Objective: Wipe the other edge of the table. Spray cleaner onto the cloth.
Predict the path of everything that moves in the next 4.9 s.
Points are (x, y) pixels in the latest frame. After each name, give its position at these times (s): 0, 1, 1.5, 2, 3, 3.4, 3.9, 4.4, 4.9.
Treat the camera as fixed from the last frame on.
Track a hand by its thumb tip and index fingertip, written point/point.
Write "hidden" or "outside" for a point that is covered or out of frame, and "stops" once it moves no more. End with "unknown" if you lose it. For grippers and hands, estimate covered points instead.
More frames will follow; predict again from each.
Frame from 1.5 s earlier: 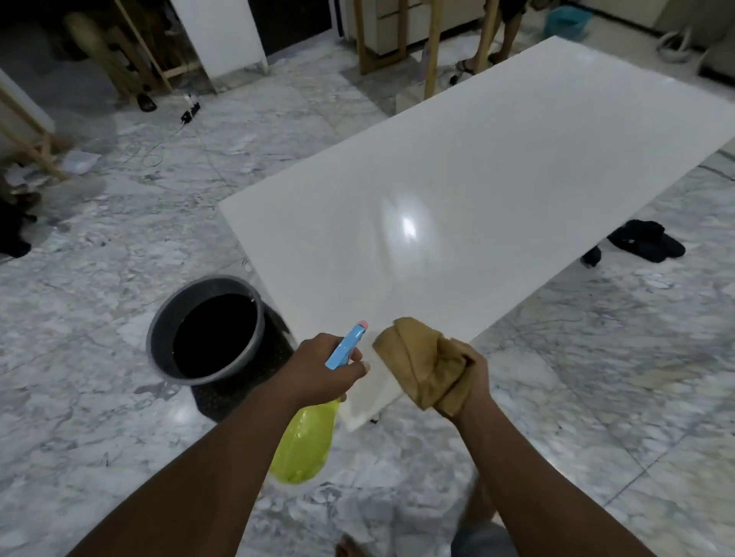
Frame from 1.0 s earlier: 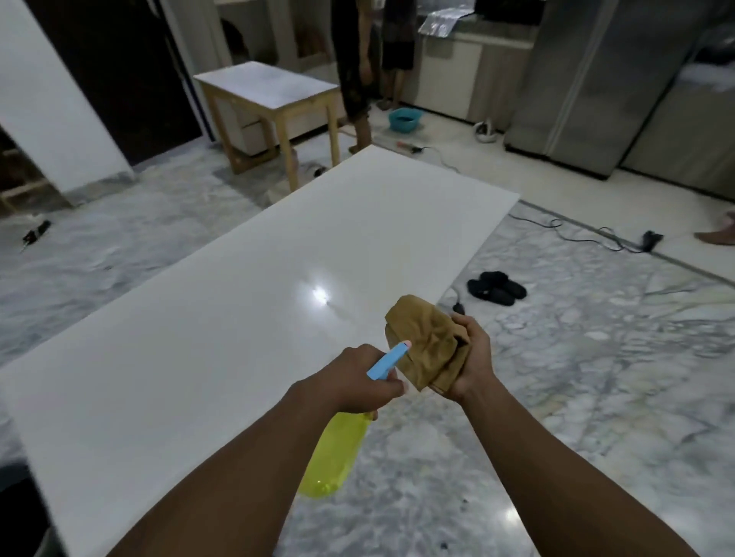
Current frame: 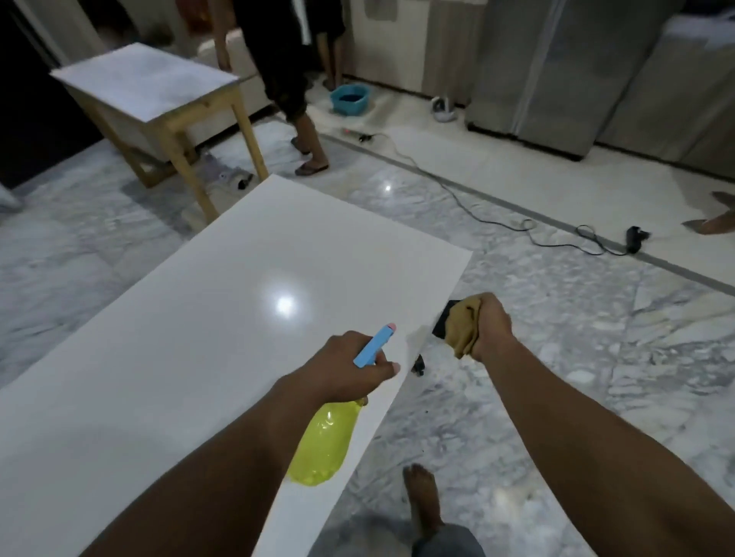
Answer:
yellow spray bottle with blue nozzle: (332, 420) (329, 400) outside outside hidden hidden hidden hidden hidden
tan cleaning cloth: (463, 325) (442, 285) (354, 441) (293, 552) outside outside outside hidden hidden
left hand: (397, 366)/(375, 375) (363, 341)/(350, 356) outside outside unknown
right hand: (475, 304)/(478, 318) (431, 295)/(447, 285) (330, 463)/(358, 439) outside/(307, 548) outside outside outside unknown

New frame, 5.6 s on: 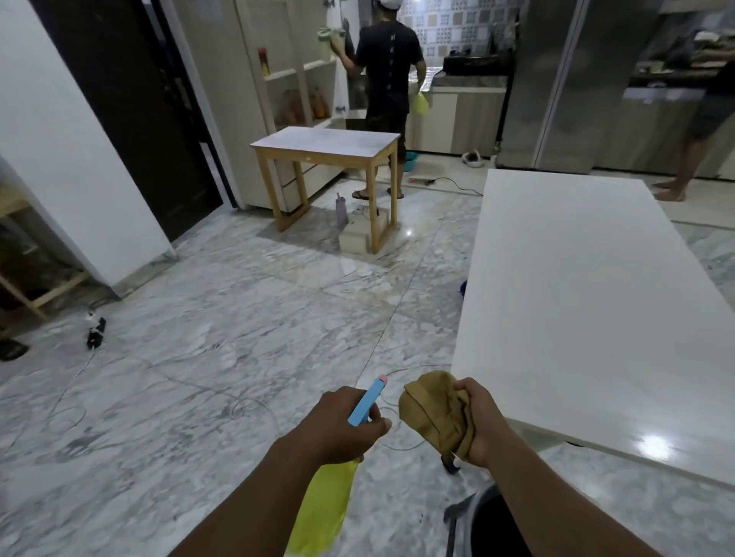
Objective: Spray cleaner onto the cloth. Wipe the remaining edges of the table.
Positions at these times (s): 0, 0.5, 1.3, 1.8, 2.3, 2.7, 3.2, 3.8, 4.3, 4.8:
yellow spray bottle with blue nozzle: (330, 478) (333, 358) (500, 323) (576, 324) (552, 320) (488, 297) (420, 277) (480, 284) (521, 303) (518, 298)
tan cleaning cloth: (436, 412) (432, 366) (621, 380) outside (704, 429) (560, 389) (455, 352) (532, 337) (530, 365) (530, 369)
left hand: (390, 419)/(373, 425) (386, 340)/(375, 343) (557, 337)/(542, 332) (637, 339)/(627, 337) (606, 336)/(594, 332) (537, 309)/(529, 309) (455, 290)/(449, 286) (520, 289)/(527, 288) (553, 303)/(566, 303) (546, 295)/(561, 294)
right hand: (452, 389)/(426, 397) (461, 341)/(425, 350) (628, 364)/(631, 380) outside (658, 426)/(689, 424) (524, 387)/(551, 383) (441, 352)/(450, 353) (553, 335)/(541, 338) (480, 339)/(508, 358) (483, 361)/(500, 360)

